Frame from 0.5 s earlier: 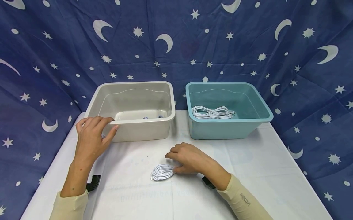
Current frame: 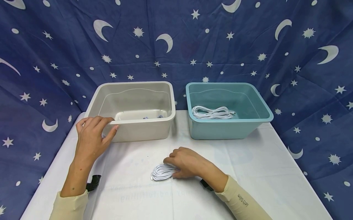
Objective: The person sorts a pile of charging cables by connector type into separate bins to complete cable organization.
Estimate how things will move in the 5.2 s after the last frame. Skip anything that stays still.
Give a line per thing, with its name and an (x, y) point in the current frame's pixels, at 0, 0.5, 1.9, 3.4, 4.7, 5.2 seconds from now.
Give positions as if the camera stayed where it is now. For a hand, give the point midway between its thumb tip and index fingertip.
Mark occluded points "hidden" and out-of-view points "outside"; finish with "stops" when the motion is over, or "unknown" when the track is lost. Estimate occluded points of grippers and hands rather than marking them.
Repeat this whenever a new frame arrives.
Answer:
coiled white charging cable: (176, 169) (176, 169) (177, 163) (187, 145) (209, 123) (217, 116)
right hand: (169, 169) (171, 169) (175, 163) (182, 145) (204, 122) (212, 115)

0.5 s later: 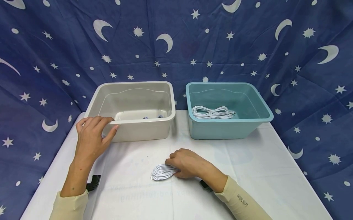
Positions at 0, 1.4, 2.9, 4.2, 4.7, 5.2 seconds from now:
coiled white charging cable: (176, 169) (177, 163) (187, 145) (209, 123) (217, 116) (221, 113)
right hand: (171, 169) (175, 163) (182, 145) (204, 122) (212, 115) (218, 111)

